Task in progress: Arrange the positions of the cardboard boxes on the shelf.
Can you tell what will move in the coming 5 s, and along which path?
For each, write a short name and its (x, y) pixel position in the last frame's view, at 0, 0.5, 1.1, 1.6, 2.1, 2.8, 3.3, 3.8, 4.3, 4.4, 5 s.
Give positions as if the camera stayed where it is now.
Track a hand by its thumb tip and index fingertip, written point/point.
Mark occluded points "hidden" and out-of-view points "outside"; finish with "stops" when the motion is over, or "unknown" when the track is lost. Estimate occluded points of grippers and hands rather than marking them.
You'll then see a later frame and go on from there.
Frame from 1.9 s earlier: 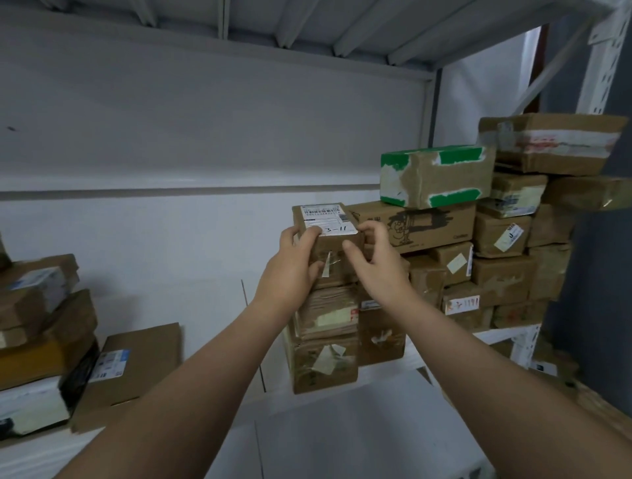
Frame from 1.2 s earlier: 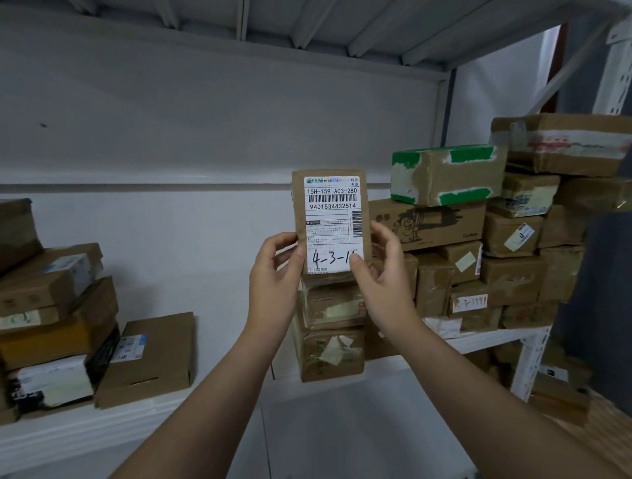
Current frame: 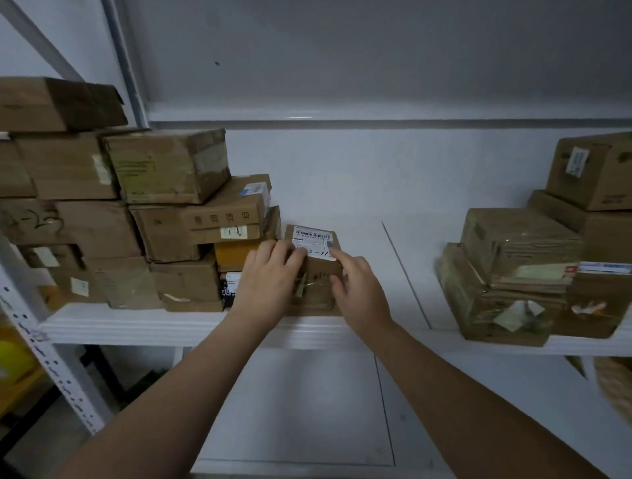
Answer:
taped cardboard box marked 2-1-7: (520, 249) (520, 249) (520, 249) (520, 249) (540, 246) (507, 232) (513, 230) (487, 223) (344, 195) (331, 191) (313, 212)
left hand: (282, 287)/(294, 258) (293, 279)/(297, 255) (374, 278)/(378, 246) (522, 283)/(525, 239) (598, 248)/(525, 216) (486, 231)/(483, 227) (526, 256)/(473, 235) (479, 253)/(467, 249) (328, 232)/(321, 186) (312, 218)/(303, 178) (300, 219)/(290, 193)
right hand: (335, 276)/(332, 250) (329, 269)/(323, 235) (444, 277)/(439, 249) (594, 289)/(591, 261) (597, 311)/(575, 277) (570, 267)/(555, 242) (531, 288)/(581, 215) (508, 296)/(560, 217) (354, 229)/(375, 179) (337, 213)/(357, 174) (322, 227)/(322, 190)

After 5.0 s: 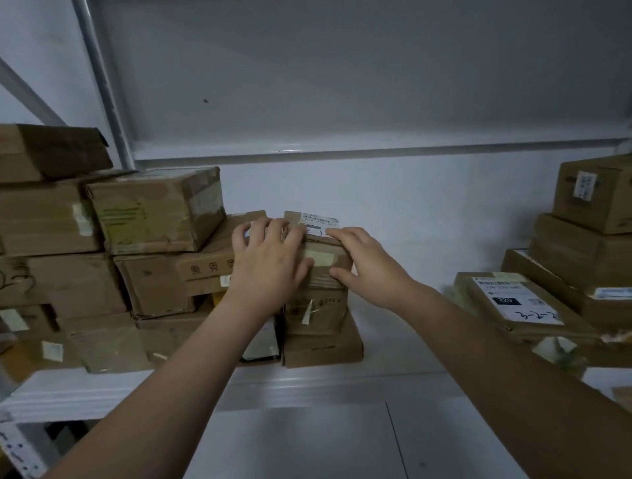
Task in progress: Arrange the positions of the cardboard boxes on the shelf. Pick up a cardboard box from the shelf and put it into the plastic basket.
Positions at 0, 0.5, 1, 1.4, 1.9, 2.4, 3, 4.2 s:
cardboard box marked 3-2-2: (523, 318) (523, 318) (523, 318) (533, 328) (556, 337) (541, 364) (583, 382) hidden
left hand: (305, 261)/(293, 233) (319, 256)/(307, 231) (437, 337)/(434, 308) (516, 343)/(503, 305) (531, 367)/(520, 359) (538, 411)/(495, 370) (574, 437)/(531, 374) unknown
right hand: (329, 267)/(326, 227) (340, 266)/(345, 217) (475, 314)/(471, 282) (589, 348)/(577, 311) (594, 379)/(617, 351) (596, 405)/(599, 377) outside unknown

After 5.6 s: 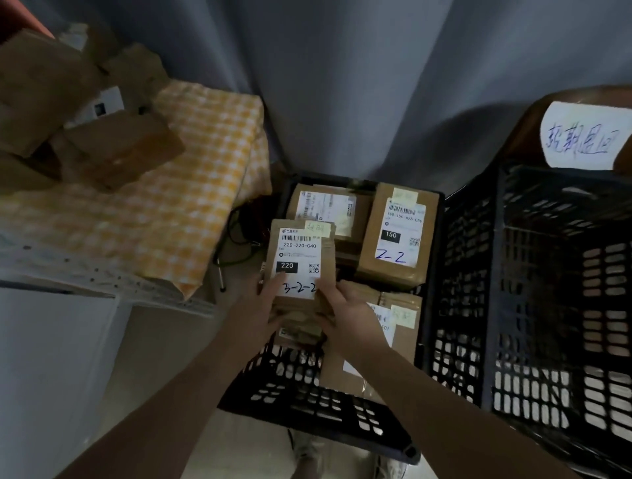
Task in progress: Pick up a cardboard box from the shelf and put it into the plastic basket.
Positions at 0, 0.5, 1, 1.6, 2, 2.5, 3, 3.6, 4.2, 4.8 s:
cardboard box marked 3-2-2: (300, 265) (302, 270) (299, 272) (300, 283) stops
left hand: (285, 313)/(281, 267) (270, 318)/(274, 286) (278, 305)/(280, 272) outside/(183, 474) unknown
right hand: (316, 313)/(316, 275) (313, 323)/(320, 302) (316, 323)/(310, 288) outside/(341, 389) unknown

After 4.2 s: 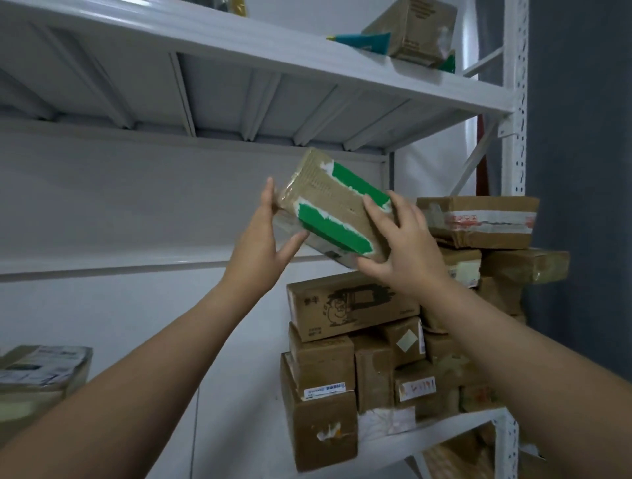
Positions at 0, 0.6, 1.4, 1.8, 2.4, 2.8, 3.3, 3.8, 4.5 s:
green and brown cardboard box: (336, 209) (251, 234) (262, 267) (395, 393) outside outside outside outside outside
left hand: (308, 232)/(269, 172) (209, 238)/(185, 206) (222, 299)/(203, 255) (361, 432)/(333, 374) outside outside outside outside outside
right hand: (353, 257)/(367, 192) (286, 260)/(288, 240) (267, 298)/(291, 264) (422, 449)/(448, 398) outside outside outside outside outside

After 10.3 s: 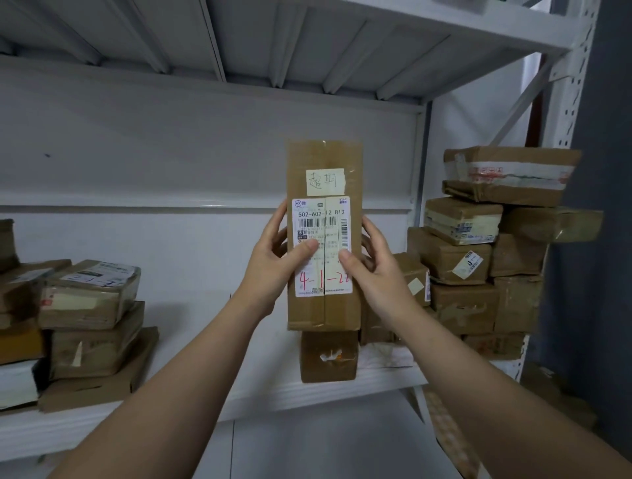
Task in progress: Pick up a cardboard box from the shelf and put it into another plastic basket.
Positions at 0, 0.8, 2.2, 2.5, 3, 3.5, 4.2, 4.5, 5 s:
long cardboard box with cartoon print: (324, 235) (396, 369) hidden hidden hidden outside outside outside outside
left hand: (316, 241)/(292, 200) (387, 381)/(358, 346) unknown
right hand: (341, 251)/(356, 213) (421, 400)/(435, 367) unknown

